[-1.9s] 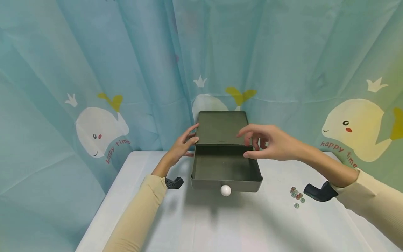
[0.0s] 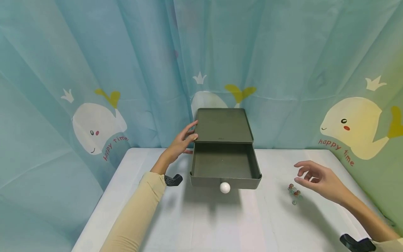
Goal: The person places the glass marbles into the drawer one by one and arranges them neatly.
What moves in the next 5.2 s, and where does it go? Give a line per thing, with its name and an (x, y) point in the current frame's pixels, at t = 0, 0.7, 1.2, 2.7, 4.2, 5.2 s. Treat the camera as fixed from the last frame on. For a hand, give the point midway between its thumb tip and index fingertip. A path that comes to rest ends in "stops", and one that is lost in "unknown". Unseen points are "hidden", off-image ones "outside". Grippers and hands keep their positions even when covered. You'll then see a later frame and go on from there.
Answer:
green glass marble: (300, 197) (300, 197) (300, 197) (300, 197) (300, 192) (293, 157)
right hand: (296, 175) (302, 192) (302, 196) (301, 199) (302, 194) (294, 161)

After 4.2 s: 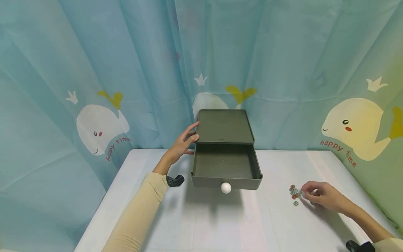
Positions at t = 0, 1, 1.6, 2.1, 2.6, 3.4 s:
green glass marble: (301, 193) (293, 157) (288, 138) (285, 134) (276, 133) (251, 134)
right hand: (304, 195) (295, 161) (290, 143) (287, 138) (278, 137) (254, 136)

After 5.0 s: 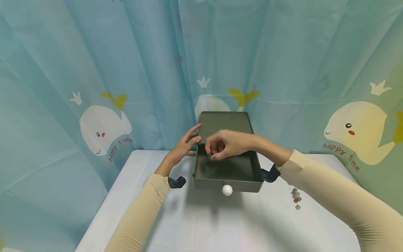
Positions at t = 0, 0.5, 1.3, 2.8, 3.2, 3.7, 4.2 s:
green glass marble: (210, 155) (207, 159) (206, 173) hidden hidden hidden hidden
right hand: (211, 158) (208, 160) (205, 161) (211, 153) (216, 152) (228, 148) (244, 143)

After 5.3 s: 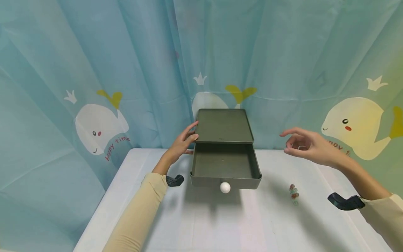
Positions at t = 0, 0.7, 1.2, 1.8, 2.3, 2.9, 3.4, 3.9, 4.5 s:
right hand: (284, 146) (294, 164) (298, 178) (300, 191) (300, 195) stops

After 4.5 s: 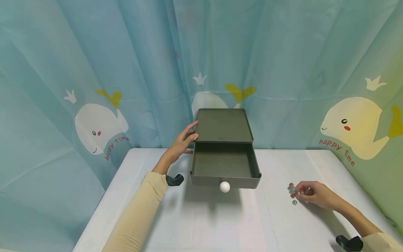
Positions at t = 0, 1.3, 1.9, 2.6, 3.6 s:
red glass marble: (297, 194) (295, 166) (297, 143) (291, 139) (254, 129)
right hand: (298, 196) (296, 170) (299, 148) (293, 142) (257, 134)

